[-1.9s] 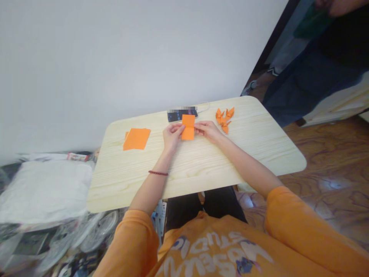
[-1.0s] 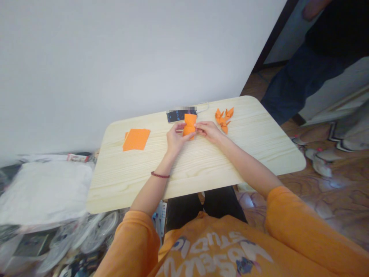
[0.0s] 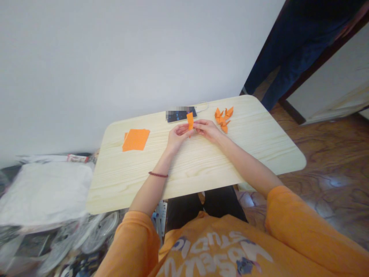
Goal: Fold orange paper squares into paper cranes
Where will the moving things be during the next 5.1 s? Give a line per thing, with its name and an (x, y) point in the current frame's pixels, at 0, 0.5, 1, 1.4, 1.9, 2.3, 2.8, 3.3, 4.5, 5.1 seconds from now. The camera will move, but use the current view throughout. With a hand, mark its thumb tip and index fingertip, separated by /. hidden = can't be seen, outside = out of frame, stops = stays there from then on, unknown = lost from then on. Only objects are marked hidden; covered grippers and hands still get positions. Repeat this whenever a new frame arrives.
orange origami paper sheet: (190, 123) (190, 122) (190, 125) (191, 125) (191, 125) (190, 126) (189, 132) (190, 126) (186, 129) (185, 127)
left hand: (194, 131)/(189, 125) (192, 129)/(189, 125) (191, 129)/(189, 124) (191, 130)/(190, 124) (190, 129)/(190, 124) (189, 128)/(189, 124) (189, 125)/(190, 126) (182, 121)/(188, 126) (182, 125)/(184, 126) (184, 129)/(184, 125)

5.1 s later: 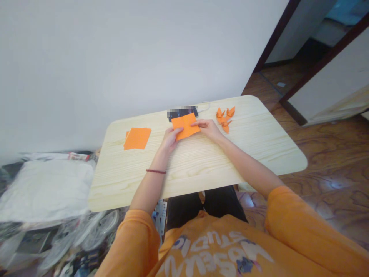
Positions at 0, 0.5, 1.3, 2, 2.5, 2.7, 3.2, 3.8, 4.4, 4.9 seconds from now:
left hand: (185, 128)/(186, 124) (177, 120)/(183, 120) (189, 128)/(173, 117) (179, 126)/(165, 119) (175, 121)/(176, 122) (175, 120)/(177, 121) (180, 125)/(178, 122) (178, 127)/(177, 124) (180, 130)/(179, 120) (185, 130)/(181, 120)
right hand: (194, 129)/(192, 127) (195, 123)/(203, 120) (191, 126)/(197, 122) (194, 123)/(200, 119) (196, 122)/(200, 121) (195, 122)/(199, 121) (194, 123)/(198, 122) (199, 130)/(192, 124) (196, 131)/(188, 129) (191, 135)/(191, 132)

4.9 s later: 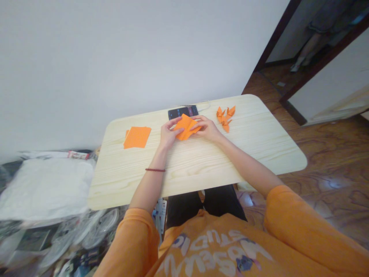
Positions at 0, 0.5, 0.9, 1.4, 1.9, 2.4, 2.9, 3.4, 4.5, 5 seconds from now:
left hand: (185, 129)/(182, 119) (188, 128)/(186, 120) (190, 126)/(182, 125) (188, 125)/(185, 123) (186, 124)/(184, 123) (187, 124)/(184, 123) (187, 124)/(184, 124) (187, 124)/(184, 124) (182, 121)/(180, 121) (182, 121)/(180, 121)
right hand: (191, 134)/(191, 131) (194, 124)/(197, 124) (193, 125)/(199, 125) (194, 125)/(200, 122) (193, 128)/(198, 123) (193, 128)/(199, 123) (193, 128)/(198, 123) (193, 128)/(198, 123) (191, 129)/(195, 123) (191, 128)/(194, 125)

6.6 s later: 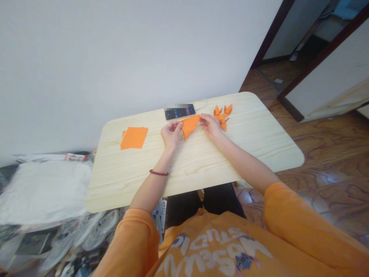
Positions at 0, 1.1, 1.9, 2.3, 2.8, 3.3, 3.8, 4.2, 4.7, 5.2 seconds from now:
orange origami paper sheet: (189, 125) (187, 125) (186, 122) (187, 120) (183, 120) (179, 118) (175, 117) (173, 116) (175, 115) (177, 124)
left hand: (183, 122)/(181, 123) (181, 122)/(179, 123) (178, 120)/(176, 122) (179, 119)/(177, 120) (175, 120)/(173, 122) (170, 119)/(170, 122) (167, 120)/(166, 122) (164, 119)/(164, 122) (167, 118)/(167, 122) (175, 119)/(174, 121)
right hand: (199, 115)/(202, 116) (194, 115)/(195, 127) (183, 125)/(189, 133) (183, 126)/(188, 133) (182, 131)/(185, 134) (181, 134)/(185, 137) (182, 133)/(182, 137) (183, 130)/(183, 134) (182, 128)/(187, 128) (189, 125)/(192, 126)

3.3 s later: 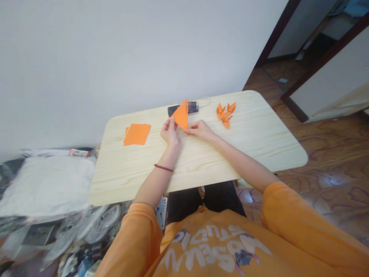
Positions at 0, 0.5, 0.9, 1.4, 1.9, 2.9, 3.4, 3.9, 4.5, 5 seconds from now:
orange origami paper sheet: (182, 115) (178, 115) (176, 114) (178, 113) (180, 122) (177, 124) (177, 123) (189, 125) (190, 131) (195, 125)
left hand: (173, 116)/(172, 119) (170, 118)/(169, 119) (167, 117)/(167, 119) (170, 116)/(170, 119) (178, 117)/(177, 119) (176, 118)/(175, 120) (175, 117)/(174, 118) (185, 121)/(184, 120) (188, 125)/(187, 125) (183, 130)/(181, 130)
right hand: (183, 131)/(187, 135) (184, 131)/(185, 134) (185, 128)/(186, 132) (185, 126)/(189, 126) (191, 123)/(194, 124) (192, 125)/(193, 128) (188, 124)/(190, 124) (195, 115)/(198, 118) (192, 119)/(194, 120) (199, 113)/(202, 116)

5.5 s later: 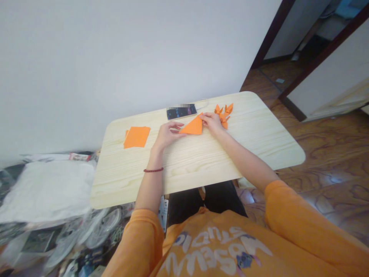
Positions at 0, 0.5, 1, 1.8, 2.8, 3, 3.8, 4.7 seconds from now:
orange origami paper sheet: (194, 126) (195, 126) (190, 129) (182, 122) (189, 123) (191, 121) (189, 127) (187, 129)
left hand: (187, 136)/(184, 126) (189, 131)/(189, 128) (185, 127)/(186, 129) (181, 123)/(178, 122) (186, 128)/(184, 117) (186, 126)/(184, 118) (187, 125)/(184, 121) (187, 124)/(183, 122)
right hand: (198, 116)/(200, 118) (198, 116)/(199, 118) (193, 119)/(194, 120) (192, 128)/(189, 125) (192, 123)/(196, 123) (193, 121)/(200, 120) (192, 125)/(199, 122) (191, 126)/(196, 122)

